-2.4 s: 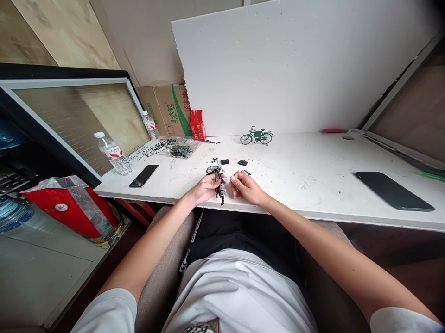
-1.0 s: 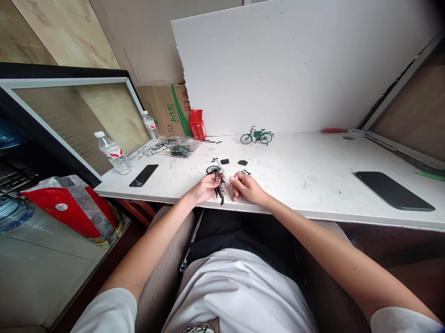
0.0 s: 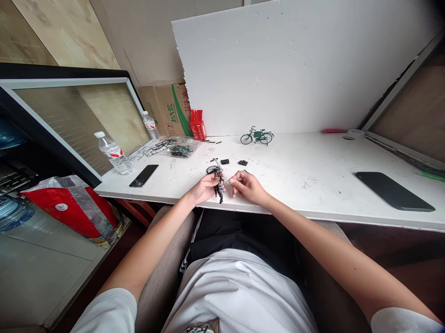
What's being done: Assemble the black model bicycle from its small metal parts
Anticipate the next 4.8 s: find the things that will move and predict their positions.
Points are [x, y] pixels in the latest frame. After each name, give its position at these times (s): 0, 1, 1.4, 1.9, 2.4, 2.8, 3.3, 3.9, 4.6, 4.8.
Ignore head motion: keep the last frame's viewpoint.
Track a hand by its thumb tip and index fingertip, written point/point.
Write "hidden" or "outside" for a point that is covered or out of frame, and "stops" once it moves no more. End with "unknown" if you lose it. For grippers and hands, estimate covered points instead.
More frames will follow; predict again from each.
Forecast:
black model bicycle frame: [219, 184] [220, 184] [218, 182] [221, 182] [224, 182] [224, 179] [221, 176] [216, 171] stops
small black screwdriver: [232, 180] [231, 181] [232, 181] [242, 173] [244, 173] [246, 174] [243, 182] [241, 189] hidden hidden
right hand: [230, 180]/[234, 184] [229, 180]/[231, 188] [230, 178]/[232, 189] [234, 175]/[239, 180] [229, 182]/[241, 179] [233, 176]/[244, 178] [239, 171]/[240, 168] [244, 177]/[241, 171] [227, 186]/[223, 184] [228, 184]/[226, 184]

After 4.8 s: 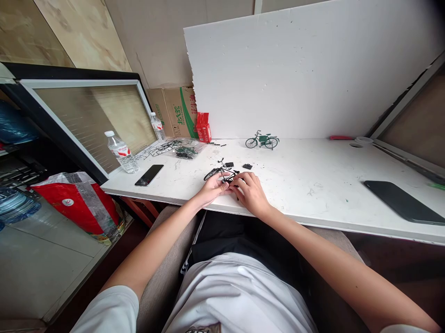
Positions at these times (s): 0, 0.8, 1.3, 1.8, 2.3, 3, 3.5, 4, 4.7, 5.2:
black model bicycle frame: [223, 176] [223, 174] [212, 167] [203, 161] [203, 165] [200, 165] stops
left hand: [230, 183]/[231, 174] [228, 179]/[226, 177] [217, 171]/[213, 170] [207, 166]/[203, 164] [210, 171]/[206, 168] [205, 167]/[202, 168] stops
right hand: [233, 187]/[231, 187] [236, 184]/[233, 183] [233, 191]/[233, 188] [243, 188]/[240, 181] [235, 189]/[232, 187] [234, 184]/[233, 184] [222, 169]/[221, 171] [219, 171]/[217, 172] [226, 172]/[216, 172] [226, 171]/[216, 172]

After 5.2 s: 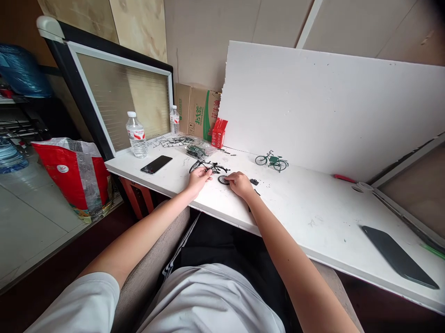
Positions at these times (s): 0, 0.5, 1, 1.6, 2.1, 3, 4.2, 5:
black model bicycle frame: [209, 168] [210, 169] [211, 168] [211, 168] [215, 169] [221, 172] stops
small black spoked wheel: [225, 179] [225, 180] [225, 180] [229, 176] [236, 176] [224, 194] [220, 196] [220, 197]
left hand: [213, 169]/[210, 170] [214, 169]/[211, 170] [215, 170]/[211, 170] [215, 170]/[210, 170] [216, 171]/[212, 170] [222, 180]/[221, 173] [223, 184]/[218, 178] [223, 182]/[220, 177]
right hand: [232, 181]/[223, 179] [231, 182]/[223, 180] [223, 181]/[225, 174] [229, 177]/[228, 175] [239, 174]/[241, 169] [227, 193]/[224, 183] [225, 193]/[221, 187] [225, 193]/[220, 187]

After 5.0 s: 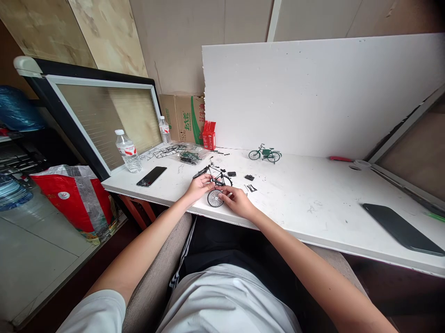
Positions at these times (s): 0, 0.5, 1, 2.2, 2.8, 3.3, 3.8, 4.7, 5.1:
small black spoked wheel: [216, 198] [218, 194] [220, 192] [227, 185] stops
right hand: [219, 194]/[215, 188] [220, 194]/[222, 196] [221, 193]/[225, 194] [228, 185]/[236, 179] [227, 187]/[233, 182] [227, 186]/[234, 181] [226, 187]/[234, 182] [225, 186]/[232, 188] [230, 182]/[234, 185]

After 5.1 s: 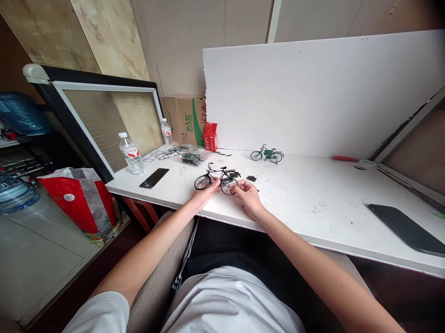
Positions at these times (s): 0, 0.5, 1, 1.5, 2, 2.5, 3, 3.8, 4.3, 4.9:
right hand: [232, 184]/[236, 187] [235, 182]/[237, 182] [234, 184]/[238, 180] [235, 181]/[235, 177] [229, 187]/[236, 177] [232, 184]/[237, 176] [229, 187]/[232, 180] [228, 188]/[225, 183] stops

